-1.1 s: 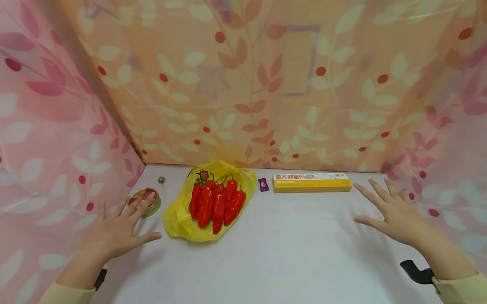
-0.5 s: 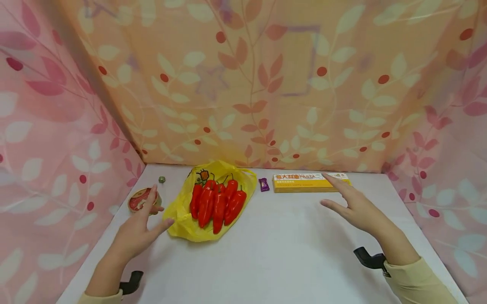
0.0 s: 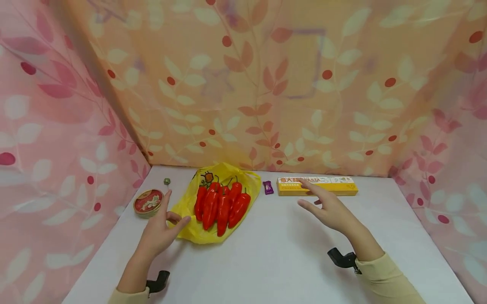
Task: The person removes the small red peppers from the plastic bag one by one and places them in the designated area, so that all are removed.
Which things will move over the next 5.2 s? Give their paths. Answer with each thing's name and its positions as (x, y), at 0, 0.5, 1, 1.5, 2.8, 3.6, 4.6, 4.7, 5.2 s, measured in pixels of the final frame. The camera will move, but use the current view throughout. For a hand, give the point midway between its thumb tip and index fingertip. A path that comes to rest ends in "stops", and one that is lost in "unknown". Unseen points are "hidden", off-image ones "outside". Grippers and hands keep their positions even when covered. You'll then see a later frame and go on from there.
red pepper: (239, 209) (239, 209) (239, 209) (239, 209) (271, 211) (304, 219) (358, 219) (364, 219) (379, 230)
left hand: (179, 204) (186, 207) (190, 215) stops
right hand: (298, 192) (269, 192) (247, 192) (236, 197) (270, 188) (301, 200) (358, 199) (363, 200) (375, 214)

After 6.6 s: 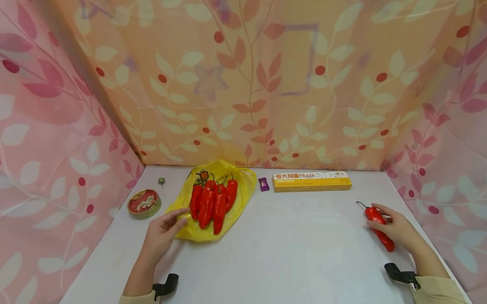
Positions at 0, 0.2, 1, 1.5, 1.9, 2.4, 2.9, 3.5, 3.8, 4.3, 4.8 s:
right hand: (371, 214) (373, 215) (371, 214) (357, 200) (331, 195) (300, 196) (266, 195) (240, 195) (231, 197) (217, 199) (213, 201)

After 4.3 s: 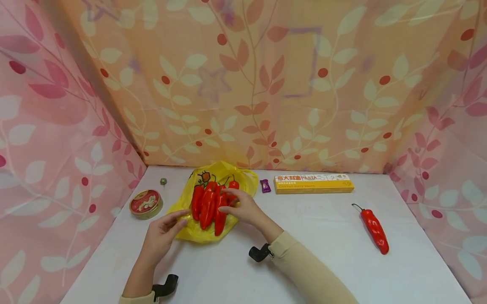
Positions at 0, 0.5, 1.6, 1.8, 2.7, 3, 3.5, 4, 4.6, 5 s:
red pepper: (221, 215) (221, 214) (241, 202) (251, 201) (294, 212) (310, 217) (338, 225) (363, 234) stops
right hand: (219, 200) (214, 202) (232, 185) (242, 182) (285, 195) (307, 201) (331, 215) (359, 221) stops

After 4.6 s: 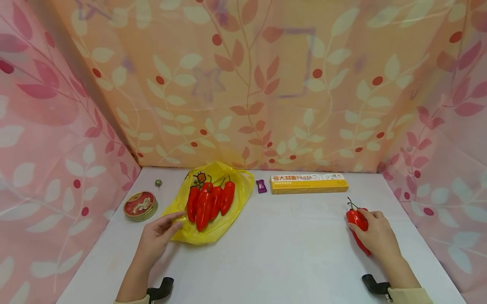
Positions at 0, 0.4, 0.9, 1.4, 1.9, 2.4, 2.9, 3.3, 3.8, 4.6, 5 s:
right hand: (355, 220) (355, 221) (358, 210) (331, 202) (306, 200) (281, 196) (262, 193) (246, 192) (233, 189) (223, 188) (224, 189)

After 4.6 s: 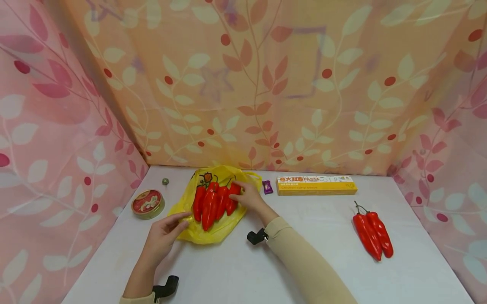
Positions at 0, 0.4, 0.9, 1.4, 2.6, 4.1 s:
red pepper: (232, 198) (232, 201) (230, 208) (240, 212) (291, 220) (356, 235)
right hand: (229, 188) (230, 189) (226, 192) (233, 196) (288, 204) (353, 222)

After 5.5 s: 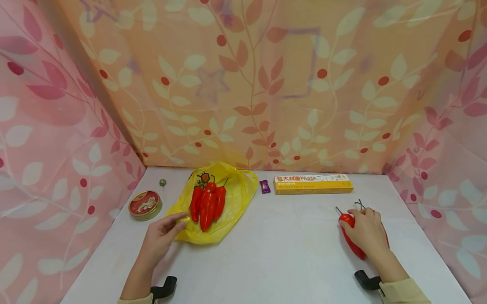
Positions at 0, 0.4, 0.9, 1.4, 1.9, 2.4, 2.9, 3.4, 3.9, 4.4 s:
red pepper: (208, 210) (208, 210) (208, 210) (208, 210) (208, 210) (208, 210) (208, 210) (208, 212) (211, 211) (225, 208)
right hand: (346, 220) (344, 213) (311, 193) (275, 186) (240, 187) (221, 191) (205, 196) (202, 199) (205, 194) (217, 193)

